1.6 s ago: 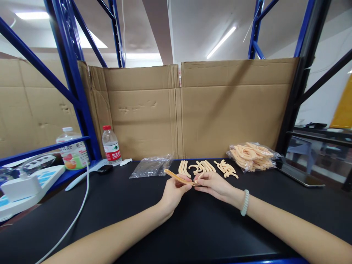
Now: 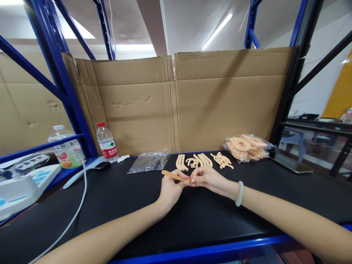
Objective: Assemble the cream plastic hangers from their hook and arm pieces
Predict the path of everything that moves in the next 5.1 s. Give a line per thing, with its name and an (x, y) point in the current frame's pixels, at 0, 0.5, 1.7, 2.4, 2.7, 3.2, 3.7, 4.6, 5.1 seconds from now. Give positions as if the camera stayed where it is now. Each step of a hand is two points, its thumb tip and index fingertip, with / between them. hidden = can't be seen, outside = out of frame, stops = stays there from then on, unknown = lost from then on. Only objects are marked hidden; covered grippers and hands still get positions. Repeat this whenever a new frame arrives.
cream hanger arm: (175, 176) (176, 176) (174, 167) (174, 165) (173, 165) (172, 168) (173, 170) (170, 168) (174, 172)
cream hanger hook: (193, 177) (194, 177) (188, 165) (187, 165) (187, 165) (189, 167) (187, 166) (185, 164) (188, 164)
cream hanger arm: (197, 160) (197, 160) (200, 163) (204, 160) (198, 164) (195, 156) (196, 166) (195, 159) (204, 178)
left hand: (190, 182)/(188, 180) (193, 182)/(190, 181) (190, 176)/(186, 174) (190, 175)/(188, 172) (190, 174)/(187, 171) (193, 178)/(190, 174) (192, 182)/(189, 177) (191, 173)/(186, 171) (178, 171)/(174, 167)
right hand: (192, 180)/(193, 179) (192, 179)/(194, 178) (204, 162)/(203, 161) (205, 152)/(203, 153) (198, 158)/(197, 160) (195, 170)/(196, 165) (193, 178)/(192, 175) (191, 174)/(193, 171) (213, 177)/(212, 173)

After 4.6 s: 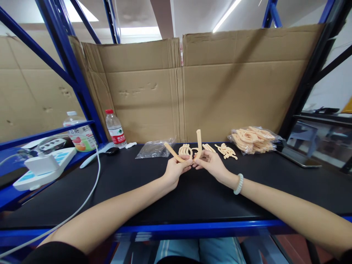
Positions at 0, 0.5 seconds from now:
cream hanger arm: (200, 145) (207, 163)
left hand: (195, 160)/(190, 158) (182, 158)/(179, 154)
right hand: (194, 160)/(196, 158) (216, 164)/(215, 161)

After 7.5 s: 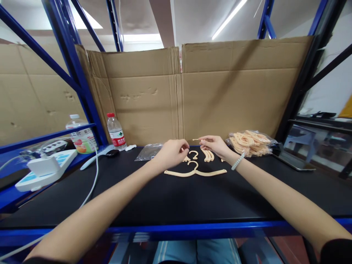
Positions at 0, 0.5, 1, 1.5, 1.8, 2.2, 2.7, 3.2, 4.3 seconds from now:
cream hanger hook: (198, 139) (203, 137) (211, 139) (199, 146) (197, 150) (197, 151) (197, 151) (190, 155) (192, 155)
cream hanger arm: hidden (179, 152) (178, 153) (177, 155) (177, 156) (178, 158) (177, 156) (176, 159) (175, 160)
cream hanger arm: (206, 155) (206, 155) hidden hidden hidden hidden hidden hidden (211, 144)
left hand: (188, 151)/(190, 151) (185, 153)/(181, 150) unknown
right hand: (200, 141)/(200, 140) (206, 146)/(207, 143) (205, 148)/(208, 145) (194, 161)/(195, 160) (194, 164)/(195, 163) (193, 165)/(195, 164) (190, 164)/(195, 162) (191, 160)/(194, 163) (210, 138)/(208, 140)

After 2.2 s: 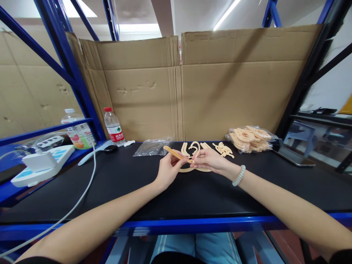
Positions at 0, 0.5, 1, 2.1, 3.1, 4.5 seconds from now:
cream hanger hook: (196, 147) (196, 147) (189, 151) (191, 151) (195, 153) (192, 158)
cream hanger arm: (177, 154) (175, 152) (175, 155) (174, 156) (172, 159) (172, 159)
cream hanger arm: hidden hidden hidden (211, 140) (200, 136) (197, 152)
left hand: (187, 160)/(183, 157) (187, 158)/(182, 157) (192, 162)/(185, 161) (192, 162)/(191, 159) (195, 167)/(194, 163) (195, 170)/(192, 167)
right hand: (192, 161)/(194, 160) (189, 160)/(194, 158) (190, 156)/(193, 159) (209, 134)/(208, 136) (200, 151)/(200, 149) (193, 170)/(193, 165)

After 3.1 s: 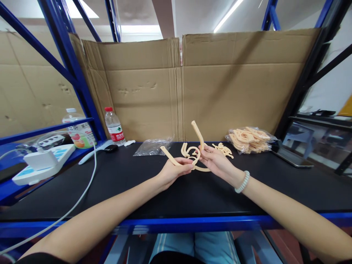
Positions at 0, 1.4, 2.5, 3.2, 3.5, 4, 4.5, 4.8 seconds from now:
cream hanger hook: (195, 153) (192, 158) (192, 152) (196, 162) (197, 163) (196, 161) (197, 161) (196, 158)
cream hanger arm: (172, 159) (171, 158) (177, 158) (180, 176) (181, 175) (180, 173) (182, 172) (182, 169)
cream hanger arm: (200, 136) (198, 152) (207, 164) (209, 176) (209, 176) (208, 173) (207, 173) (207, 169)
left hand: (195, 166)/(193, 163) (194, 170)/(192, 167) (182, 157)/(179, 151) (174, 176)/(171, 175) (173, 175)/(172, 174) (171, 171)/(171, 172) (175, 173)/(177, 171) (178, 169)/(179, 168)
right hand: (200, 151)/(199, 149) (192, 169)/(192, 165) (216, 163)/(216, 160) (218, 179)/(219, 174) (220, 177)/(220, 174) (221, 173)/(220, 169) (211, 175)/(208, 170) (210, 169)/(210, 168)

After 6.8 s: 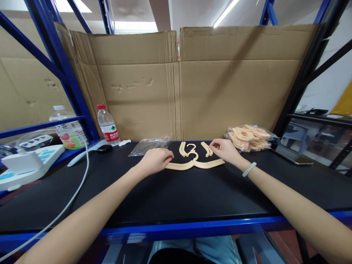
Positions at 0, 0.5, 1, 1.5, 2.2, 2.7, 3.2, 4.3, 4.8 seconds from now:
cream hanger arm: (181, 149) (181, 149) (181, 148) (181, 147) (175, 146) (180, 167) (180, 167) (178, 165) (178, 163)
cream hanger hook: (192, 147) (192, 147) (192, 146) (192, 144) (205, 144) (199, 147) (202, 152) (202, 152) (197, 154)
left hand: (170, 158)/(172, 160) (171, 160)/(172, 160) (180, 149)/(180, 149) (179, 150)/(179, 148) (179, 151)/(181, 145) (191, 170)/(186, 168) (189, 170)/(188, 169) (190, 170)/(186, 170) (189, 166)/(182, 163)
right hand: (211, 147)/(210, 150) (210, 150)/(209, 153) (197, 151)/(191, 147) (194, 148)/(193, 149) (208, 152)/(206, 148) (202, 163)/(202, 156) (201, 167)/(201, 167) (199, 167)/(201, 167) (199, 165)/(198, 168)

